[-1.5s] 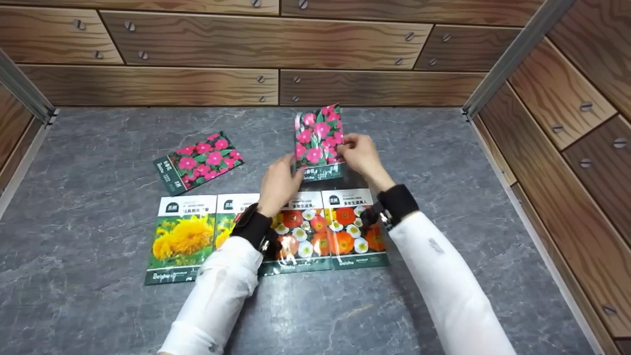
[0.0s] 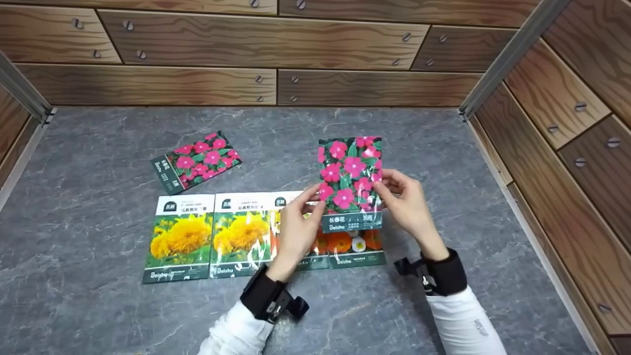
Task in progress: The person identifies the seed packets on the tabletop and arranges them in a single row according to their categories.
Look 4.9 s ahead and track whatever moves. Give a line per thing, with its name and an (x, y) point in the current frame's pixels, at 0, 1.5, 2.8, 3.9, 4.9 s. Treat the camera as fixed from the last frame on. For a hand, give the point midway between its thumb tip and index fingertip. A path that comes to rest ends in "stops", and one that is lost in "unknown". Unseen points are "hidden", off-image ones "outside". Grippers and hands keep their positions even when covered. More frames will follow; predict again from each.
pink flower seed packet: (351, 183) (406, 215) (403, 221) stops
left hand: (333, 197) (401, 253) (400, 258) (377, 238) (235, 190)
right hand: (381, 186) (428, 212) (422, 216) (411, 209) (298, 192)

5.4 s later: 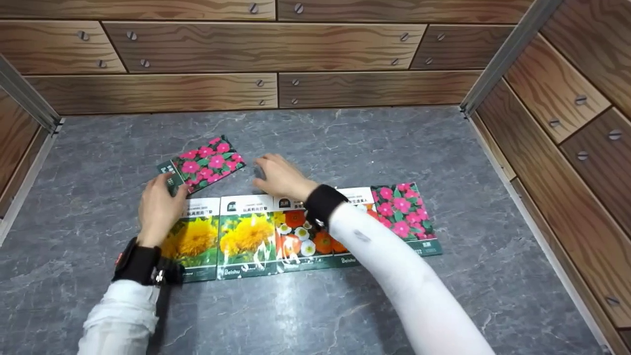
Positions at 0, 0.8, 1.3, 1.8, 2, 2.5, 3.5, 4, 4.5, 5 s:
pink flower seed packet: (202, 166) (206, 164) (223, 149) (285, 185) (306, 191) (320, 184) (357, 195) (415, 190) (446, 200) (458, 207)
left hand: (191, 184) (203, 190) (215, 163) (271, 177) (289, 186) (302, 190) (345, 211) (402, 220) (436, 241) (453, 248)
right hand: (265, 176) (250, 159) (273, 151) (329, 168) (350, 173) (353, 193) (387, 192) (441, 191) (470, 201) (482, 207)

